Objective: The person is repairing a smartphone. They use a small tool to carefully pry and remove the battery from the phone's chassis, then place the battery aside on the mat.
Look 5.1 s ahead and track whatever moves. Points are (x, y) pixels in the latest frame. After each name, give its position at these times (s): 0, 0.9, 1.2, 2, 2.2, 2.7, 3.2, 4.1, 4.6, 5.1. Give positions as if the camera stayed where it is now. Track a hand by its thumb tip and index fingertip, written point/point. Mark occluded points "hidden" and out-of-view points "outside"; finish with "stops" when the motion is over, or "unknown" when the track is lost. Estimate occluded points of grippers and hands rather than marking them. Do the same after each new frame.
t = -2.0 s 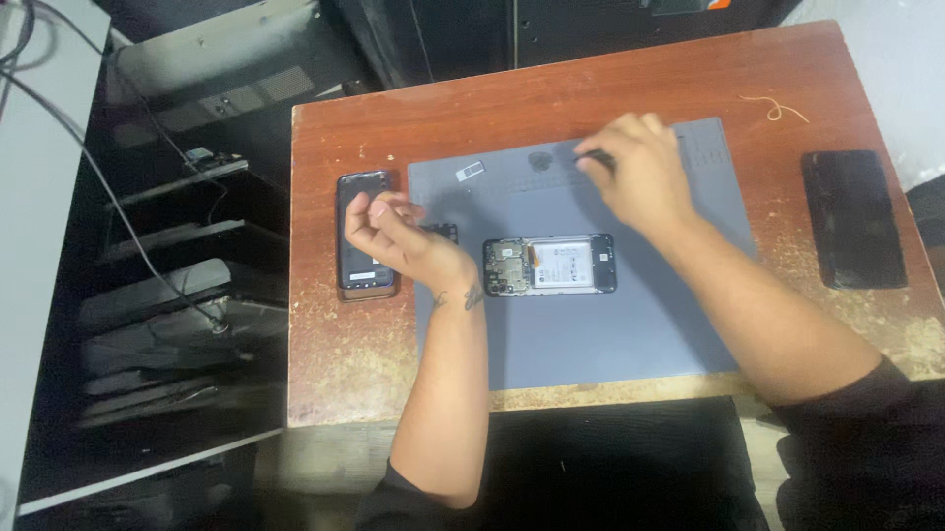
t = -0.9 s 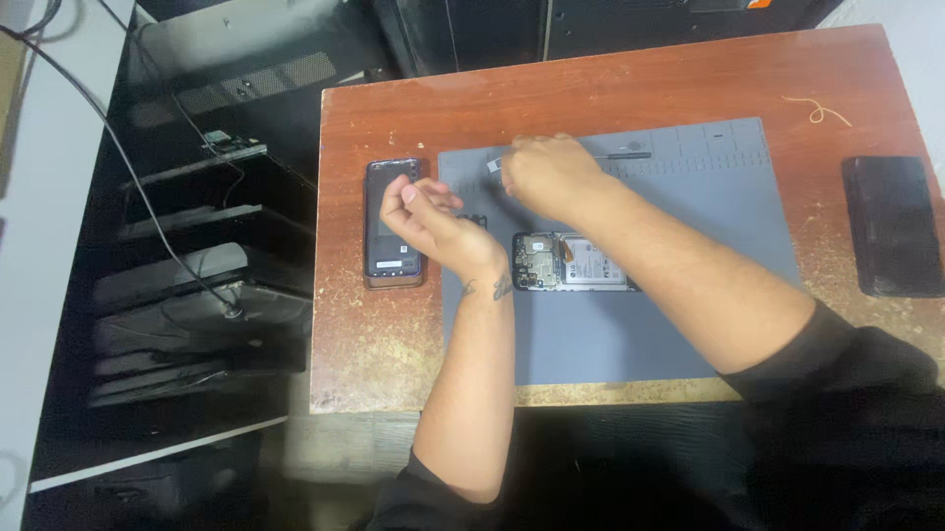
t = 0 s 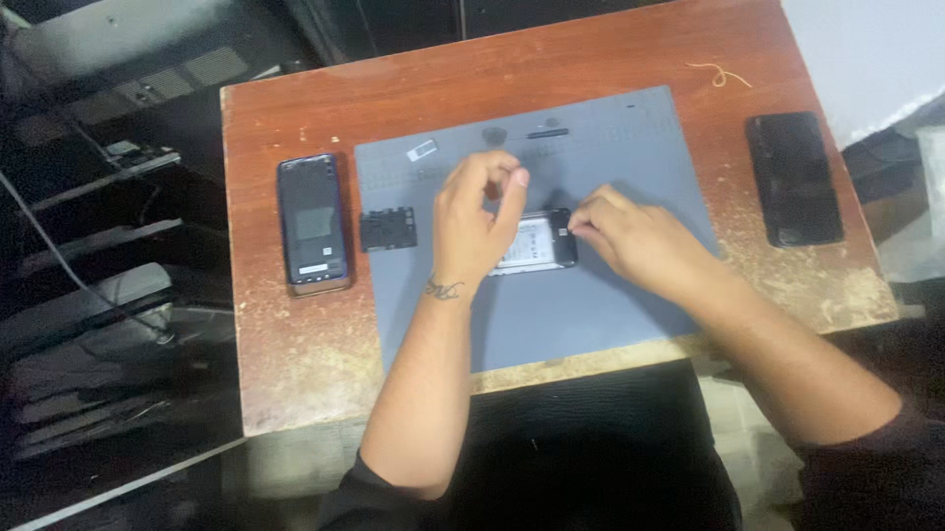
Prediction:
small black screwdriver: (542, 134) (542, 134) (542, 134) (542, 134) (542, 134) (542, 134) (544, 133) (601, 211) (595, 207) (593, 207)
left hand: (524, 172)/(517, 166) (539, 188)/(536, 191) (540, 187)/(538, 189) (543, 188)/(539, 191) (543, 189)/(539, 192) (541, 188)/(538, 192) (522, 169)/(523, 180) (587, 227)/(583, 214) stops
right hand: (580, 232)/(584, 225) (581, 243)/(588, 243) (583, 243)/(585, 244) (580, 240)/(581, 235) (583, 241)/(583, 243) (582, 240)/(587, 239) (559, 138)/(563, 123) (584, 216)/(587, 203) (586, 214)/(595, 198) (588, 214)/(597, 199)

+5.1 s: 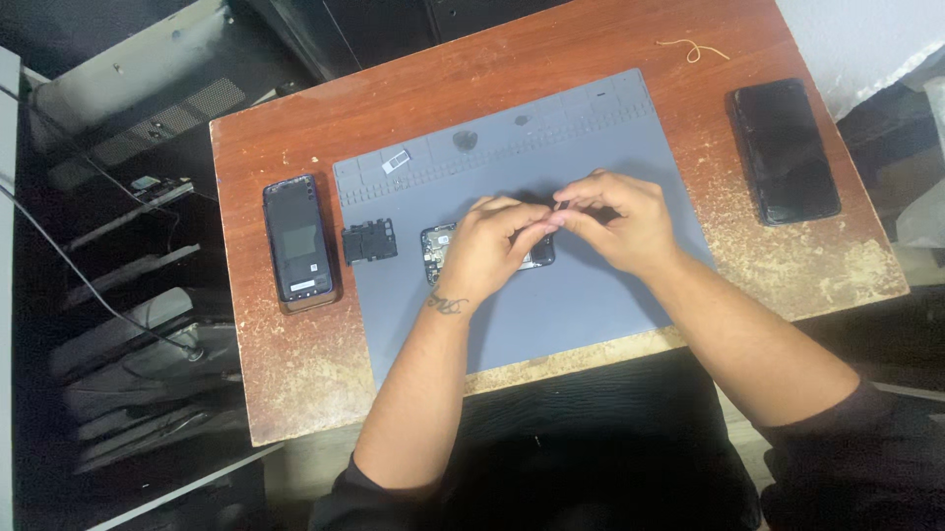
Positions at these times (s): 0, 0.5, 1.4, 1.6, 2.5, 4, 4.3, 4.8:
small black screwdriver: (563, 205) (562, 208) (577, 218) stops
right hand: (554, 214)/(560, 198) (552, 214)/(557, 197) (552, 219)/(558, 211) (547, 220)/(549, 221) stops

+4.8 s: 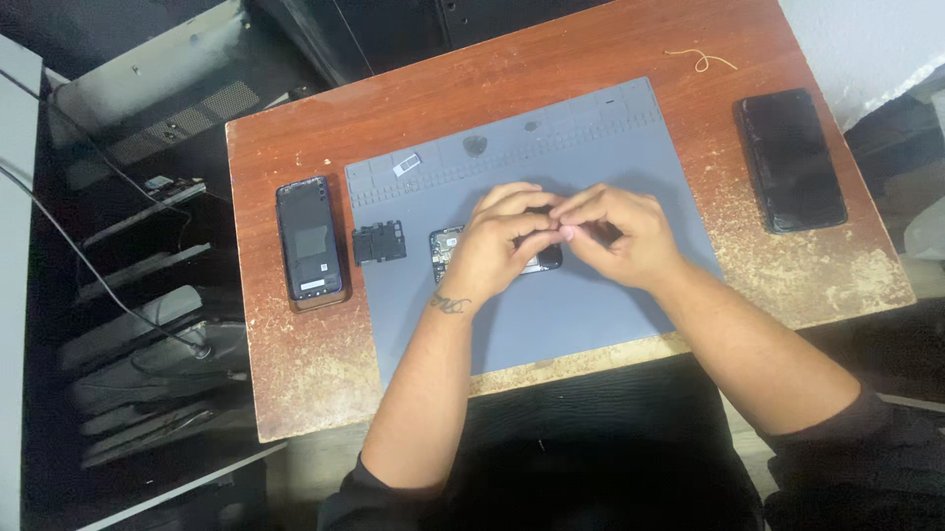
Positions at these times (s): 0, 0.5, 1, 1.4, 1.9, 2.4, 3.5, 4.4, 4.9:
small black screwdriver: (588, 227) (591, 229) (586, 223) (585, 228) (586, 228) (592, 214) (639, 185) (588, 194) (620, 172)
left hand: (561, 238)/(560, 231) (565, 245)/(558, 230) (560, 235)/(558, 235) (559, 238)/(553, 233) (556, 240)/(552, 235) (492, 206)/(518, 183) (670, 521)/outside (494, 292)/(486, 239) (516, 271)/(510, 203)
right hand: (555, 221)/(558, 221) (556, 227)/(562, 222) (559, 220)/(556, 220) (557, 225)/(556, 223) (557, 225)/(554, 224) (568, 215)/(568, 199) (619, 169)/(608, 167) (569, 205)/(561, 185) (614, 169)/(587, 152)

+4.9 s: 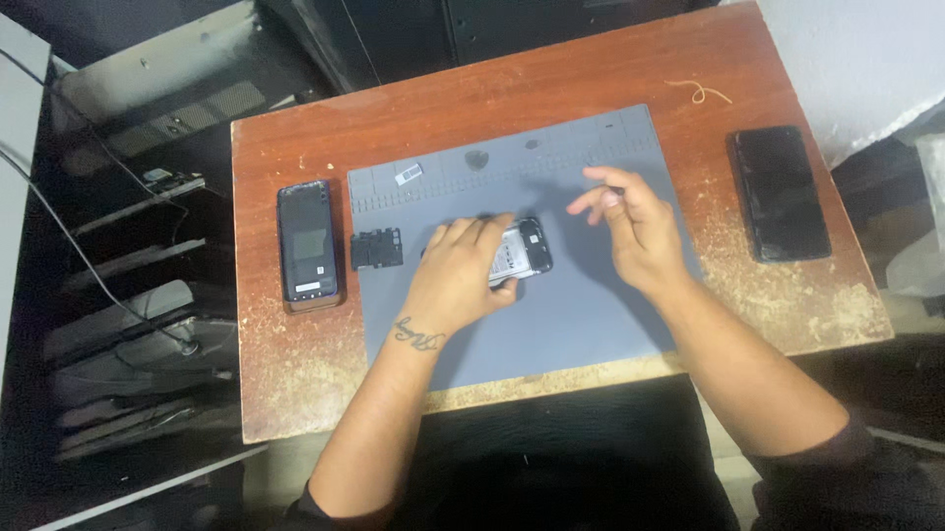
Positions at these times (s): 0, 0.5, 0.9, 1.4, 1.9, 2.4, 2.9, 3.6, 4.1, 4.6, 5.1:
small black screwdriver: (616, 195) (533, 177) (543, 186) (542, 185) (541, 184) (536, 182) (540, 190) (541, 188) (538, 187) stops
left hand: (511, 285)/(508, 218) (507, 202)/(515, 174) (523, 203)/(524, 181) (519, 201)/(521, 180) (521, 202)/(517, 181) (522, 201)/(523, 190) (519, 204)/(516, 189) (520, 202)/(519, 194) (515, 203)/(511, 195) (513, 205)/(504, 196) (514, 208)/(504, 200)
right hand: (610, 192)/(585, 174) (531, 187)/(542, 161) (521, 188)/(528, 173) (518, 188)/(527, 173) (521, 181)/(519, 174) (517, 188)/(519, 179) (511, 190)/(514, 186) (515, 188)/(518, 185) (510, 186)/(512, 180) (506, 186)/(502, 186) (509, 189)/(502, 188)

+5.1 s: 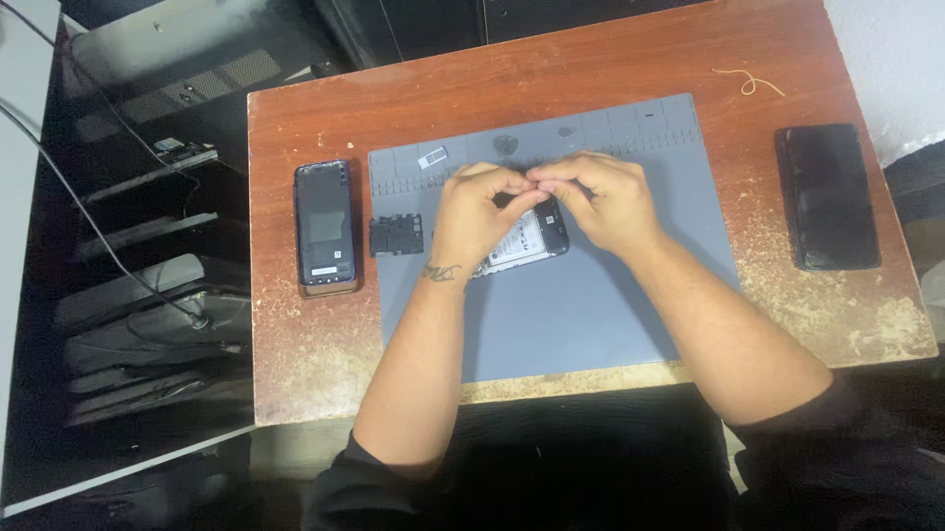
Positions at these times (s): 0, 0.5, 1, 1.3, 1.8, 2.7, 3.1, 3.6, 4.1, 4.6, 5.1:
small black screwdriver: (571, 184) (570, 186) (568, 190) (567, 188) (576, 196) (576, 198) (576, 200) (573, 201) (582, 206) stops
left hand: (545, 197)/(536, 188) (542, 198)/(535, 192) (537, 200)/(535, 194) (537, 199)/(537, 189) (544, 206)/(537, 199) (542, 209)/(535, 203) (542, 210)/(533, 205) (543, 212)/(534, 207) (550, 220)/(543, 214) (549, 225)/(540, 218) (548, 228)/(538, 222)
right hand: (543, 177)/(536, 176) (540, 181)/(535, 178) (532, 185)/(537, 184) (532, 181)/(539, 182) (543, 190)/(539, 188) (542, 189)/(534, 191) (542, 189)/(526, 190) (539, 195)/(530, 197) (554, 200)/(544, 200) (550, 203)/(541, 204) (549, 207)/(537, 207)

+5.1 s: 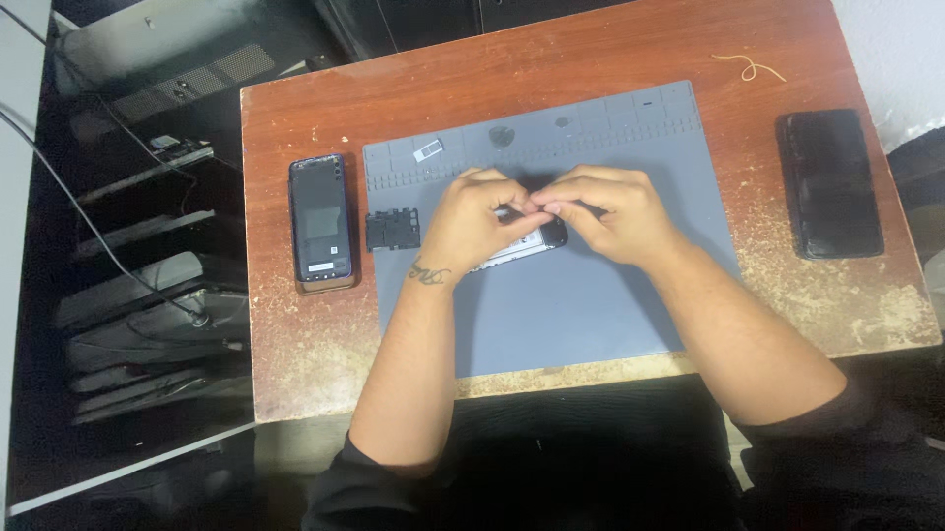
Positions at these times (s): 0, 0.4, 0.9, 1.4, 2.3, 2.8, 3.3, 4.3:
small black screwdriver: (582, 205) (581, 205) (579, 204) (578, 202) (583, 235) (583, 234) (575, 236) (600, 222)
left hand: (546, 221)/(535, 215) (548, 222)/(533, 217) (544, 222)/(535, 215) (545, 215)/(534, 210) (547, 245)/(540, 236) (546, 244)/(537, 240) (540, 247)/(540, 235) (561, 238)/(556, 228)
right hand: (546, 200)/(534, 200) (545, 203)/(534, 201) (540, 203)/(534, 199) (540, 197)/(529, 194) (546, 231)/(546, 227) (545, 234)/(551, 235) (540, 234)/(553, 230) (567, 223)/(569, 218)

